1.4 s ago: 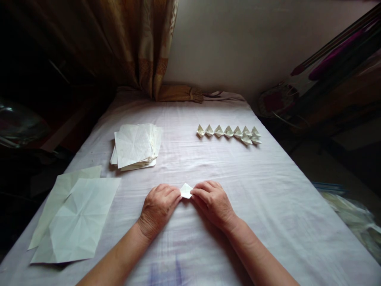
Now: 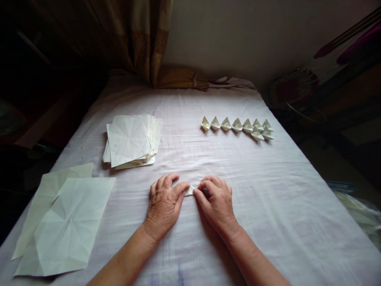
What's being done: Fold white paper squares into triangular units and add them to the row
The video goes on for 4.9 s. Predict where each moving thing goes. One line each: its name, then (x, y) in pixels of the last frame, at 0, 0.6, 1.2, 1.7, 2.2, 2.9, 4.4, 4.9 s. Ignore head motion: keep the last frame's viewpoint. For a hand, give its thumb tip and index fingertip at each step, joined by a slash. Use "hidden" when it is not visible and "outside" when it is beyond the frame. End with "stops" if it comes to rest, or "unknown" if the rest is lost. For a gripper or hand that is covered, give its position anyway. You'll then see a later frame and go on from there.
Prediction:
small folded white paper unit: (190, 191) (190, 190) (190, 189) (191, 188) (189, 188) (190, 186) (189, 160) (191, 161)
left hand: (183, 190)/(188, 186) (183, 189)/(188, 185) (183, 189)/(188, 186) (186, 183)/(186, 183) (182, 186)/(183, 185) (185, 181)/(186, 182) (184, 161)/(181, 164) (187, 165)/(185, 168)
right hand: (198, 189)/(199, 191) (196, 189)/(198, 189) (198, 189)/(199, 188) (198, 189)/(198, 191) (197, 189)/(197, 189) (196, 185)/(193, 188) (193, 158)/(193, 161) (189, 161)/(191, 164)

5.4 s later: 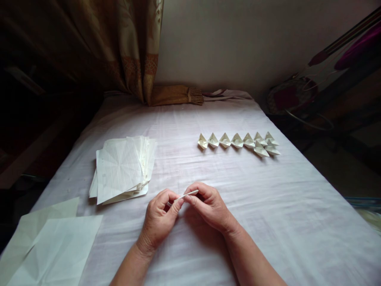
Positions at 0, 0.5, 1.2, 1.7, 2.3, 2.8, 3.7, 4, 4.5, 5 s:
small folded white paper unit: (187, 195) (184, 191) (185, 190) (182, 188) (180, 194) (180, 192) (180, 193) (178, 190) (179, 193) (181, 191)
left hand: (182, 199)/(180, 208) (177, 196)/(178, 198) (179, 199)/(184, 187) (182, 200)/(181, 185) (177, 197)/(179, 188) (174, 196)/(177, 188) (178, 197)/(179, 194) (178, 197)/(174, 188) (179, 199)/(175, 186) (182, 198)/(179, 191)
right hand: (186, 196)/(186, 200) (189, 190)/(187, 190) (185, 194)/(183, 183) (186, 193)/(178, 181) (187, 195)/(179, 191) (191, 193)/(183, 191) (192, 196)/(182, 197) (191, 195)/(185, 195) (186, 192)/(183, 197) (190, 189)/(186, 194)

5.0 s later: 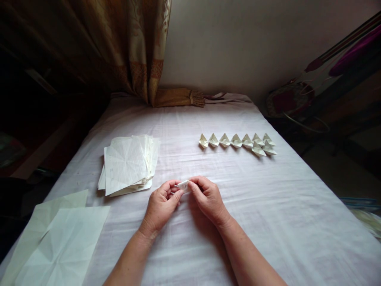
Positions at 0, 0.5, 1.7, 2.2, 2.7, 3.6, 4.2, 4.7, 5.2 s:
small folded white paper unit: (183, 185) (183, 188) (183, 194) (181, 186) (183, 191) (184, 189) (183, 196) (182, 191) (184, 191)
left hand: (183, 191)/(181, 185) (183, 194)/(181, 187) (181, 188)/(180, 199) (184, 190)/(179, 200) (183, 190)/(181, 198) (189, 196)/(183, 203) (185, 191)/(182, 197) (188, 195)/(185, 198) (185, 190)/(183, 192)
right hand: (191, 183)/(187, 188) (189, 184)/(187, 190) (187, 184)/(189, 196) (185, 187)/(186, 197) (185, 193)/(194, 204) (189, 185)/(192, 197) (186, 191)/(190, 202) (188, 186)/(189, 193) (188, 189)/(191, 197)

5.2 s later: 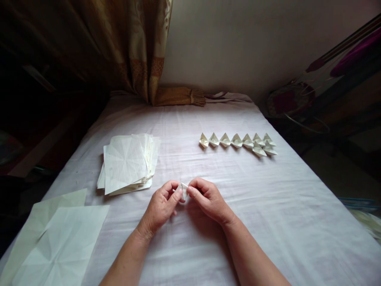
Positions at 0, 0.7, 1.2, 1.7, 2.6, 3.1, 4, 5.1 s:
left hand: (185, 190)/(184, 191) (186, 190)/(182, 194) (183, 188)/(180, 191) (176, 183)/(175, 183) (178, 184)/(177, 180) (183, 187)/(182, 190) (186, 192)/(184, 184) (185, 191)/(184, 191)
right hand: (188, 188)/(191, 196) (185, 189)/(187, 193) (186, 186)/(186, 191) (189, 182)/(190, 186) (193, 183)/(190, 182) (188, 186)/(187, 189) (188, 189)/(188, 184) (185, 190)/(186, 190)

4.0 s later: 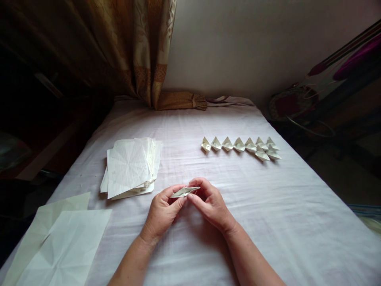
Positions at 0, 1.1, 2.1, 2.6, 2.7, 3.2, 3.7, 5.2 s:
left hand: (188, 197)/(186, 188) (187, 195)/(186, 195) (188, 198)/(188, 197) (186, 195)/(183, 199) (186, 195)/(182, 199) (181, 192)/(181, 184) (185, 193)/(181, 192) (190, 198)/(187, 197)
right hand: (190, 194)/(191, 189) (188, 195)/(189, 195) (194, 190)/(194, 204) (192, 193)/(193, 206) (194, 190)/(195, 205) (198, 186)/(196, 200) (194, 190)/(190, 193) (194, 191)/(188, 193)

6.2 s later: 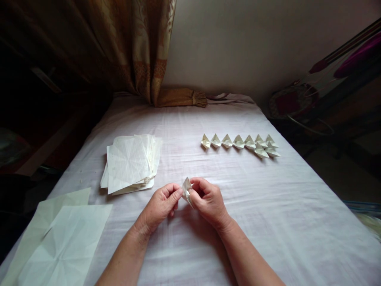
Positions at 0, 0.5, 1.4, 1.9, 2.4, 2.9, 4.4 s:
small folded white paper unit: (188, 191) (188, 190) (183, 186) (180, 190) (182, 191) (178, 193) (176, 191)
left hand: (186, 189)/(182, 199) (188, 190)/(184, 192) (182, 190)/(180, 183) (174, 188)/(174, 187) (173, 186)/(171, 190) (172, 187)/(175, 191) (176, 192)/(177, 193)
right hand: (191, 191)/(187, 188) (195, 191)/(194, 192) (188, 188)/(186, 191) (185, 189)/(182, 194) (193, 193)/(191, 190) (189, 199)/(186, 200) (183, 191)/(179, 192)

